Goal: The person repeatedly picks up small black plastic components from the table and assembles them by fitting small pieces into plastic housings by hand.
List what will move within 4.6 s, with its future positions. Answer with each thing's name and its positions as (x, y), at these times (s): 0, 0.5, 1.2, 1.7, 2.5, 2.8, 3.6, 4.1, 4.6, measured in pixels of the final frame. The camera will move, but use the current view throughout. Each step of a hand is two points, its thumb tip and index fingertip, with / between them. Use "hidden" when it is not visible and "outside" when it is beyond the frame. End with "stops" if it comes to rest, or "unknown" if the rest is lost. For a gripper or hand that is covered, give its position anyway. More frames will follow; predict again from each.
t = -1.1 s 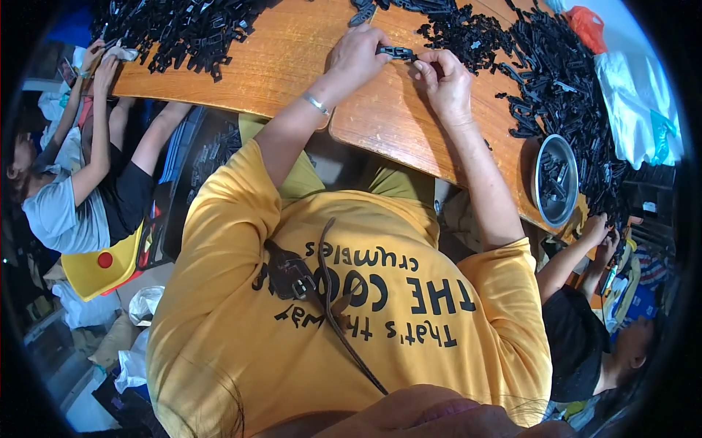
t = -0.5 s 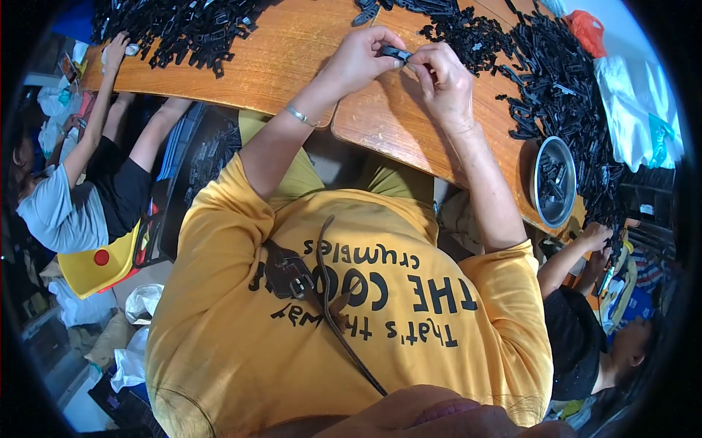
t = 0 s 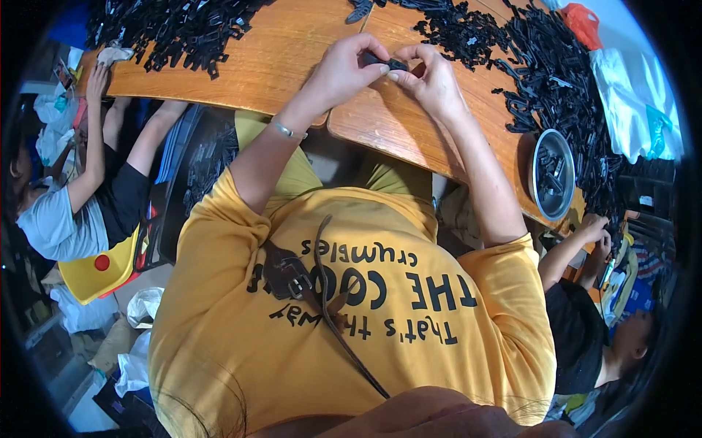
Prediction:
black plastic clip housing: (382, 62) (245, 126) hidden hidden hidden hidden hidden hidden hidden
black plastic clip housing: (358, 12) (358, 12) (367, 10) (389, 27) (384, 42) (346, 70) hidden hidden hidden
small black plastic insert: hidden hidden (402, 65) (401, 38) hidden hidden hidden hidden hidden
small black plastic insert: hidden hidden hidden hidden hidden hidden (434, 60) (416, 71) (402, 44)
left hand: (384, 70)/(385, 59) (246, 126)/(251, 112) (364, 14)/(357, 6) (383, 35)/(393, 20) (393, 59)/(395, 40) (359, 82)/(360, 66) (327, 21)/(321, 14) (374, 31)/(373, 19) (375, 38)/(379, 26)
right hand: (391, 76)/(399, 68) (374, 82)/(379, 71) (410, 71)/(412, 64) (407, 39)/(414, 36) (388, 62)/(404, 46) (352, 90)/(366, 76) (442, 67)/(444, 62) (422, 79)/(428, 74) (405, 50)/(411, 50)

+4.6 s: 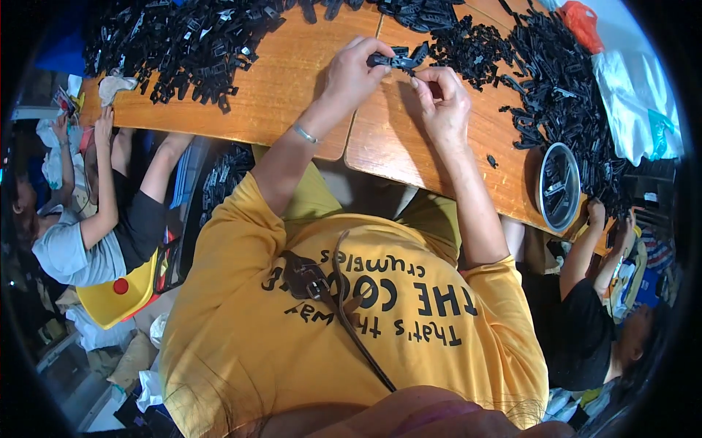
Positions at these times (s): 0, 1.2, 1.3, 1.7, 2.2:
black plastic clip housing: (392, 61) (428, 90) (426, 87) (402, 91) hidden
small black plastic insert: (412, 74) (435, 105) (432, 103) hidden hidden
left hand: (384, 67)/(387, 54) (428, 96)/(427, 69) (428, 96)/(427, 71) (412, 102)/(414, 80) (274, 134)/(278, 124)
right hand: (415, 81)/(421, 80) (438, 103)/(445, 102) (436, 104)/(443, 103) (401, 113)/(416, 101) (443, 66)/(442, 61)

